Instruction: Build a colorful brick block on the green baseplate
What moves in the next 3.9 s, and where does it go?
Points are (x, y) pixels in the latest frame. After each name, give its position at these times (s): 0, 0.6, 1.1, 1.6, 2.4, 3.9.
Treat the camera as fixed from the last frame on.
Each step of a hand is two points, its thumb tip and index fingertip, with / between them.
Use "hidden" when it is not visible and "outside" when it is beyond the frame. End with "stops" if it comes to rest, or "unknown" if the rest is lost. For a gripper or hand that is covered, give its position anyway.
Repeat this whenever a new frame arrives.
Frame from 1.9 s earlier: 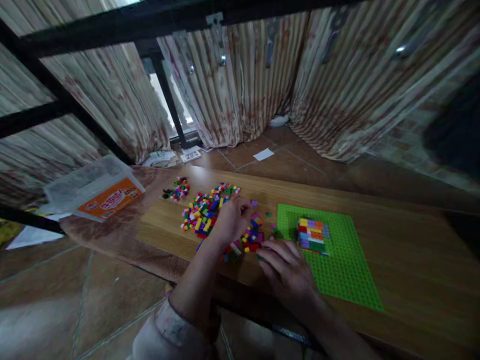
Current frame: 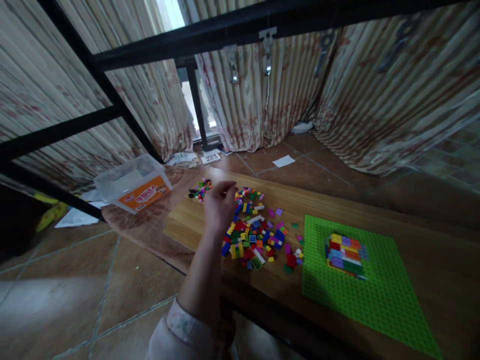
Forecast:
yellow and green brick cluster: (237, 251) (237, 251) (237, 251) (237, 251) (262, 241) (286, 237)
left hand: (234, 188)/(237, 184) (190, 183)/(192, 179) (175, 186)/(175, 182) (178, 187)/(178, 183) (243, 217)/(248, 211) (285, 228)/(282, 236)

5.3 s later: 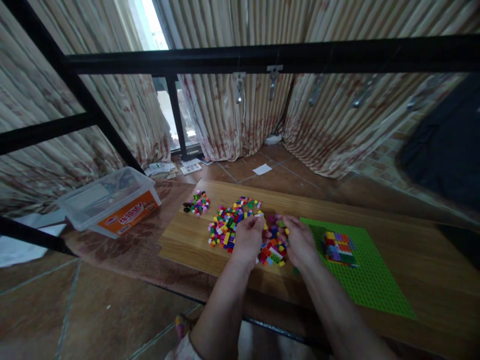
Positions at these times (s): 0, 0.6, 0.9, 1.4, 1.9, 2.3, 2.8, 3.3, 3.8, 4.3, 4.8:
white and yellow brick piece: hidden hidden hidden hidden (238, 225) (266, 235) (275, 236) (276, 234) (275, 233) hidden hidden
left hand: (269, 218)/(268, 224) (266, 221)/(269, 223) (273, 226)/(273, 227) (217, 235)/(219, 227) (236, 230)/(239, 224) (275, 240)/(272, 238) (281, 237)/(278, 240) (280, 235)/(277, 235) (281, 234)/(277, 240) (274, 226)/(271, 232) (274, 232)/(276, 237)
right hand: (280, 216)/(277, 219) (271, 218)/(264, 215) (275, 232)/(273, 227) (276, 238)/(272, 234) (269, 235)/(266, 229) (273, 236)/(271, 233) (281, 238)/(278, 237) (282, 231)/(278, 235) (279, 235)/(278, 239) (277, 234)/(274, 230) (277, 238)/(276, 242)

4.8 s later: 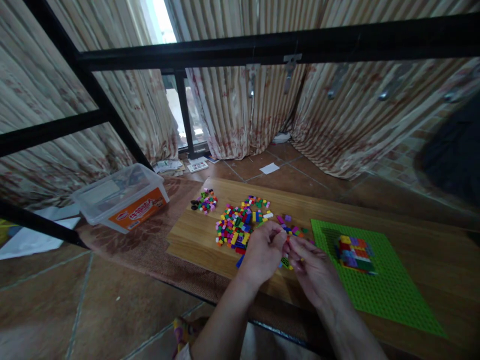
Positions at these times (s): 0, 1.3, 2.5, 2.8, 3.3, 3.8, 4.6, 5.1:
purple and blue brick piece: hidden hidden hidden (249, 222) (259, 221) (262, 221) (267, 224) (272, 225)
left hand: (285, 233)/(287, 239) (253, 219)/(255, 221) (222, 220)/(228, 224) (242, 218)/(243, 228) (259, 220)/(259, 216) (267, 226)/(266, 221) (269, 229)/(268, 221) (272, 230)/(270, 222)
right hand: (289, 240)/(287, 243) (287, 215)/(282, 210) (244, 228)/(242, 225) (255, 227)/(249, 217) (262, 224)/(261, 216) (264, 227)/(263, 219) (268, 216)/(264, 220) (268, 221)/(270, 220)

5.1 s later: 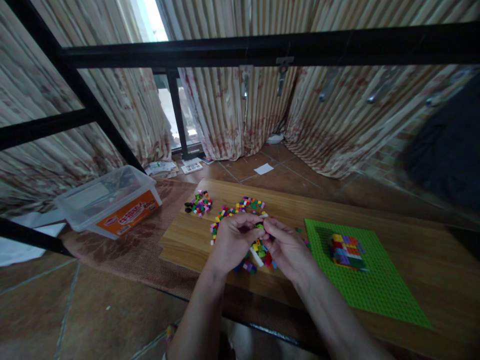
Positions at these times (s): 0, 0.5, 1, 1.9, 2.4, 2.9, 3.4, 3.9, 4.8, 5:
left hand: (267, 231)/(265, 224) (253, 226)/(257, 220) (243, 229)/(255, 221) (217, 209)/(219, 207) (219, 209)/(220, 207) (219, 209)/(220, 206) (218, 208)/(219, 206) (217, 208)/(219, 206) (219, 209)/(220, 206) (224, 209)/(225, 209)
right hand: (264, 222)/(265, 222) (269, 217)/(266, 216) (264, 214)/(260, 216) (250, 222)/(241, 223) (246, 241)/(242, 238) (240, 246)/(235, 245) (242, 241)/(238, 239) (239, 236)/(236, 230) (243, 238)/(241, 238) (249, 237)/(244, 235)

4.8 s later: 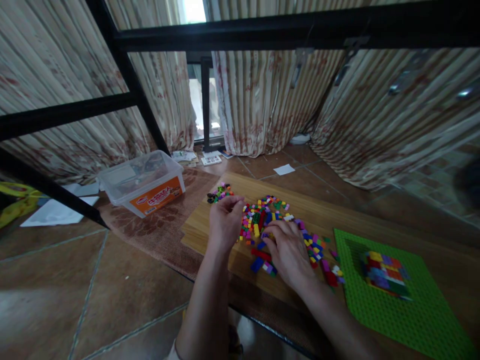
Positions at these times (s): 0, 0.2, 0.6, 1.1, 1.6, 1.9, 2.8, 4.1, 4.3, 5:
light blue square brick: hidden hidden hidden (292, 250) hidden hidden (345, 279) (440, 266) (417, 261) (407, 260)
small lilac brick: hidden (271, 233) (307, 256) (312, 250) hidden hidden hidden hidden hidden hidden
left hand: (245, 202)/(246, 200) (251, 204)/(251, 203) (258, 207)/(258, 207) (257, 208)/(257, 207) stops
right hand: (266, 237)/(263, 236) (273, 237)/(268, 233) (309, 260)/(303, 255) (314, 255)/(308, 248) (297, 256)/(288, 245) (297, 250)/(290, 248) (340, 283)/(334, 271) (440, 272)/(418, 259) (419, 265)/(399, 253) (402, 263)/(386, 253)

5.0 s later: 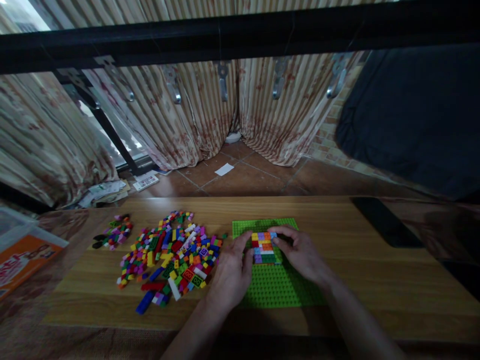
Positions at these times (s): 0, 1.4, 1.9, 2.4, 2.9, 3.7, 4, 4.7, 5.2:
left hand: (251, 251)/(253, 233) (165, 221)/(169, 219) (148, 223)/(151, 226) (147, 224)/(150, 227) (140, 225)/(145, 231) (143, 224)/(149, 228) (144, 224)/(149, 227) (156, 224)/(159, 227) (157, 225)/(160, 228)
right hand: (274, 238)/(266, 233) (230, 309)/(217, 304) (232, 303)/(232, 307) (231, 291)/(239, 268) (204, 286)/(210, 251) (203, 292)/(206, 257) (219, 282)/(216, 256) (220, 284)/(208, 268) (204, 305)/(195, 299)

